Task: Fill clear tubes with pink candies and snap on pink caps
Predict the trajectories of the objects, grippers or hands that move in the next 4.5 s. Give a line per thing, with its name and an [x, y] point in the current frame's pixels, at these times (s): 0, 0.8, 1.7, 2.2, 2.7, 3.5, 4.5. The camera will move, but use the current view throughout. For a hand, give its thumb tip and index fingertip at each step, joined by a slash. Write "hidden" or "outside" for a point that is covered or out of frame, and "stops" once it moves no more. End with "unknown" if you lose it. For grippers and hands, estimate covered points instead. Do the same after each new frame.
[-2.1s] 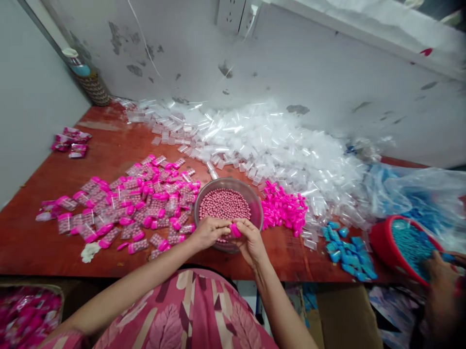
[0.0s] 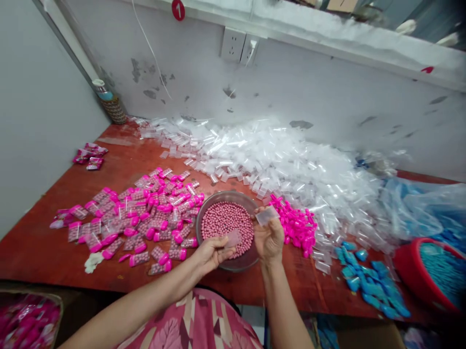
clear plastic tube: [232, 238] [212, 231] [222, 240] [229, 241] [235, 244] [230, 257] [228, 246]
clear plastic tube: [267, 215] [239, 222] stops
pink plastic cap: hidden hidden hidden [267, 262] [269, 258] [238, 257] [236, 243]
left hand: [228, 235]/[229, 235] [210, 228]/[212, 215] [227, 242]/[225, 239] [234, 246]/[236, 239] [237, 250]/[240, 244] [236, 260]/[241, 257] [231, 243]/[237, 237]
right hand: [261, 219]/[258, 208] [217, 239]/[215, 227] [264, 258]/[265, 256] [269, 272]/[269, 271] [268, 258]/[269, 254] [242, 265]/[238, 253] [241, 238]/[232, 235]

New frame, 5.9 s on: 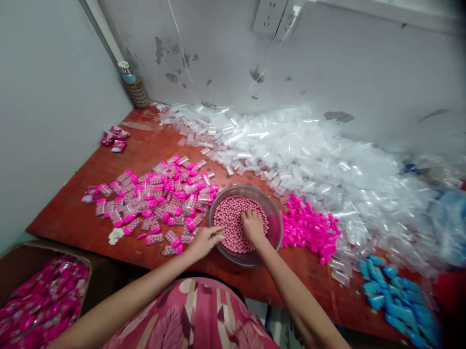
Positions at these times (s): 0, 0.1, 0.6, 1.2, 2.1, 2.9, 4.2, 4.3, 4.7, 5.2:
clear plastic tube: [248, 214] [239, 218] [230, 226] [243, 230] [242, 233] [238, 235] [245, 243] [245, 242] [265, 253] [248, 257]
pink plastic cap: hidden hidden hidden hidden hidden hidden hidden hidden [278, 256] [257, 261]
left hand: [224, 237]/[226, 228] [215, 235]/[218, 229] [226, 232]/[228, 217] [236, 234]/[238, 224] [241, 238]/[246, 232] [241, 237]/[241, 233] [251, 247]/[250, 241] [249, 245]/[250, 240] [265, 257]/[271, 255] [254, 262]/[260, 262]
right hand: [243, 220]/[240, 216] [238, 221]/[234, 219] [233, 232]/[235, 218] [249, 234]/[247, 224] [250, 239]/[248, 227] [288, 240]/[286, 235] [293, 241]/[289, 239] [295, 243]/[292, 242] [284, 263]/[281, 251] [261, 269]/[256, 255]

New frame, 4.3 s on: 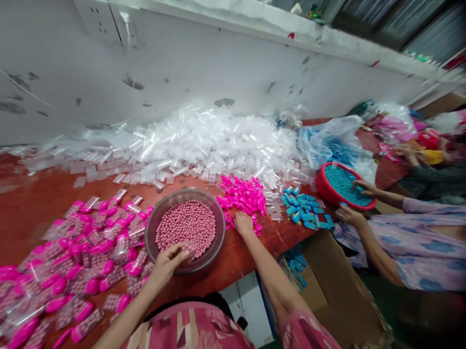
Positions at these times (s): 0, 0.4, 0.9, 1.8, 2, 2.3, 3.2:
clear plastic tube: [188, 249] [203, 249] [186, 268] [177, 260] [164, 252] [128, 228] hidden
pink plastic cap: hidden [211, 244] [194, 262] [185, 254] [172, 247] hidden hidden
left hand: [188, 251]/[191, 244] [201, 253]/[207, 247] [189, 267]/[197, 262] [180, 256]/[188, 247] [162, 250]/[170, 241] [128, 233]/[127, 223] [193, 167]/[190, 160]
right hand: [237, 216]/[236, 216] [218, 246]/[212, 238] [200, 268]/[192, 259] [186, 247]/[182, 244] [176, 237]/[171, 235] [194, 202]/[192, 199] [194, 171]/[194, 167]

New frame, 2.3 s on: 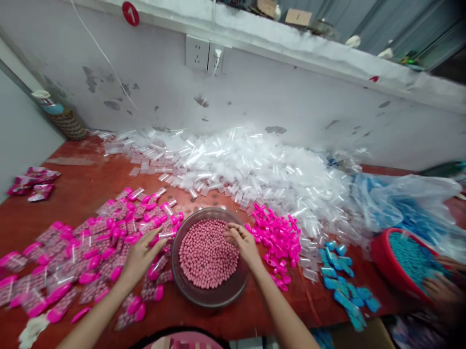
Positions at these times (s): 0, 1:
left hand: [166, 240]/[166, 227] [232, 186]/[230, 178]
right hand: [233, 230]/[229, 225] [231, 191]/[231, 186]

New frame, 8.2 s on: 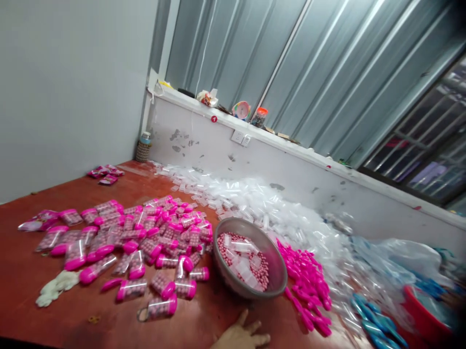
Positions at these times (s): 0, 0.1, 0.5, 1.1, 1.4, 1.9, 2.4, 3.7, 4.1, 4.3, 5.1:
round metal bowl of pink candies: [249, 260] [249, 260] [252, 262] [259, 293] [258, 284] stops
handful of clear plastic tubes: [242, 260] [242, 260] [242, 260] [242, 260] [243, 287] [251, 269] [249, 264] [245, 260] stops
clear plastic tube: hidden hidden hidden hidden hidden hidden hidden hidden [248, 282] [254, 270] [268, 287]
left hand: outside outside [258, 331]/[268, 335] outside outside [252, 263]/[250, 248] [246, 246]/[243, 244] [238, 277]/[239, 285] [241, 260]/[248, 255] [254, 278]/[261, 270] [269, 291]/[267, 284]

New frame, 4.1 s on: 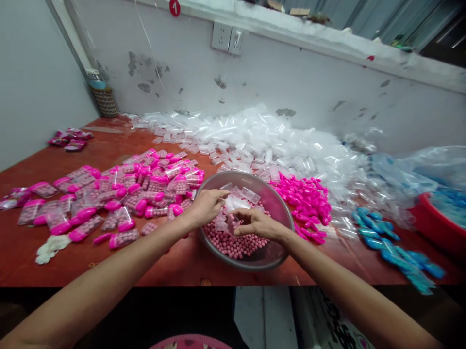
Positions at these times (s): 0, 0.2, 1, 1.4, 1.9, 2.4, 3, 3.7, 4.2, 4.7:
clear plastic tube: [231, 222] [238, 210] [254, 224] [243, 216] [249, 216] [246, 215] [237, 222] [237, 216] [228, 197] hidden
pink plastic cap: hidden hidden [315, 232] [299, 228] [260, 201] [254, 205] [242, 216] [241, 206] [231, 186] hidden
left hand: [224, 202]/[234, 196] [237, 219]/[247, 209] [253, 228]/[254, 221] [249, 214]/[251, 213] [251, 222]/[252, 216] [247, 223]/[252, 216] [243, 228]/[248, 233] [243, 212]/[243, 214] [228, 191]/[230, 186] [210, 199]/[213, 187]
right hand: [237, 233]/[228, 221] [243, 222]/[234, 206] [321, 227]/[313, 224] [303, 234]/[304, 236] [266, 216]/[260, 206] [260, 219]/[254, 208] [250, 227]/[245, 219] [235, 225]/[243, 196] [236, 216]/[243, 184] [227, 230]/[222, 223]

